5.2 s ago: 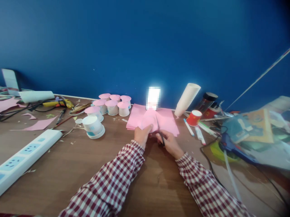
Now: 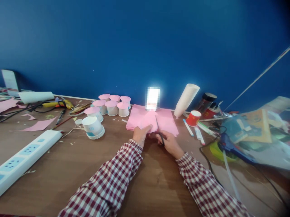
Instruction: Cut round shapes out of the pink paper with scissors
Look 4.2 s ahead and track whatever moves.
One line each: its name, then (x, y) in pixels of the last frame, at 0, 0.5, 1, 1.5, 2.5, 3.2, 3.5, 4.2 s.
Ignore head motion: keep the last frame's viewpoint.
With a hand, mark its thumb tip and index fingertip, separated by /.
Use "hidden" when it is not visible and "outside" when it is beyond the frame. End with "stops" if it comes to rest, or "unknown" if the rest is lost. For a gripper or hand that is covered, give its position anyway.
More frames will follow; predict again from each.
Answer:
black-handled scissors: (159, 133) (162, 132) (164, 132) (166, 128) (173, 128) stops
small piece of pink paper: (149, 122) (152, 124) (153, 126) (154, 127) (158, 129) stops
left hand: (154, 125)/(150, 125) (156, 127)/(153, 127) (158, 129)/(154, 128) (157, 128)/(153, 126) (163, 133)/(159, 131) (162, 133)/(159, 133) stops
right hand: (156, 135)/(156, 137) (158, 133)/(158, 135) (161, 131)/(160, 136) (163, 129)/(161, 129) (166, 127)/(168, 123) (165, 127)/(167, 125) stops

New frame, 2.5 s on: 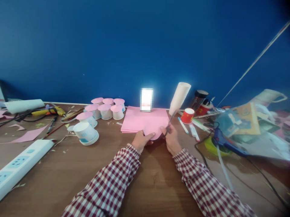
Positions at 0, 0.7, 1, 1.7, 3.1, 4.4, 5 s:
black-handled scissors: (168, 128) (167, 127) (167, 126) (166, 127) (154, 132) stops
small piece of pink paper: (153, 130) (152, 130) (152, 130) (151, 130) (143, 122) stops
left hand: (158, 133)/(154, 131) (157, 134)/(154, 133) (157, 134)/(154, 133) (157, 134)/(154, 134) (147, 125)/(144, 125) (149, 126)/(146, 126) (149, 126)/(146, 126)
right hand: (161, 126)/(163, 123) (160, 127)/(162, 125) (160, 126)/(162, 125) (160, 125)/(161, 127) (150, 136)/(148, 134) stops

